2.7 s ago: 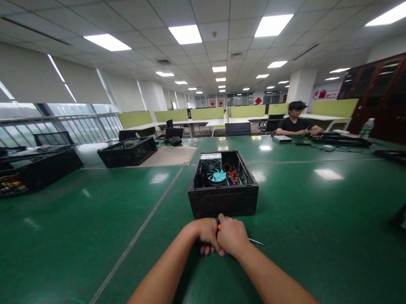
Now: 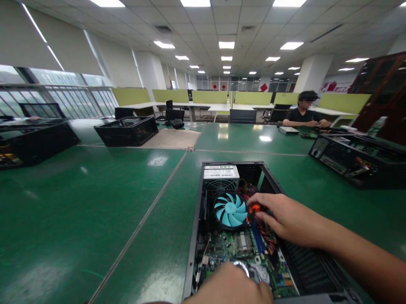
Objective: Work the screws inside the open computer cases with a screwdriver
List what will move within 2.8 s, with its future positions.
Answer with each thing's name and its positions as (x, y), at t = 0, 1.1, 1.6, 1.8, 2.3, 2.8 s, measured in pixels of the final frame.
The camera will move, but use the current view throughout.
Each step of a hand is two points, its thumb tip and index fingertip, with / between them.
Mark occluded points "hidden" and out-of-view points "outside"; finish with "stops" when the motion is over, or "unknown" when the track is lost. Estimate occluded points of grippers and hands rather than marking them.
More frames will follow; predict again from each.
orange and black screwdriver: (252, 211) (220, 222) (232, 224) (236, 224) (243, 225) (250, 245)
black computer case with teal fan: (251, 236) (248, 237) (250, 234) (249, 233) (234, 164) (233, 161)
left hand: (256, 294)/(253, 303) (256, 303)/outside (252, 298)/(257, 299) (252, 299)/(258, 297) (221, 191)/(224, 183) (231, 208)/(228, 204)
right hand: (259, 215)/(246, 209) (218, 228)/(221, 221) unknown

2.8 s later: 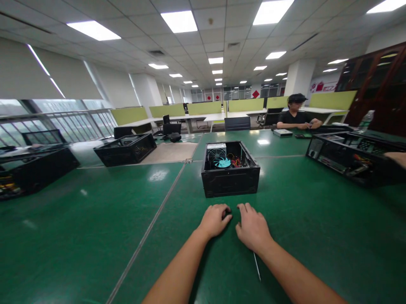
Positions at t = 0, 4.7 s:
black computer case with teal fan: (230, 169) (235, 222)
left hand: (233, 217)/(229, 213) (219, 265)/(232, 260)

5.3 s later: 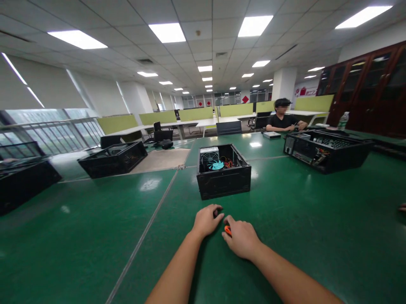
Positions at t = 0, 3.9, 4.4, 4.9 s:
orange and black screwdriver: (230, 231) (205, 238) hidden hidden
black computer case with teal fan: (223, 171) hidden hidden (231, 228)
right hand: (225, 234)/(226, 224) (204, 244)/(203, 240) unknown

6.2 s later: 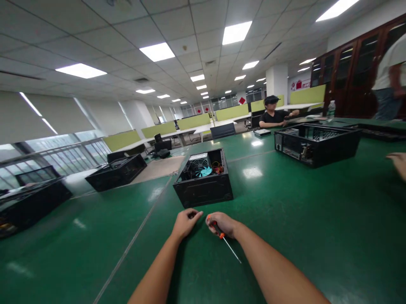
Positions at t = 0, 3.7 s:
orange and black screwdriver: (222, 236) (177, 244)
right hand: (204, 218)/(202, 221) (181, 246)/(175, 246)

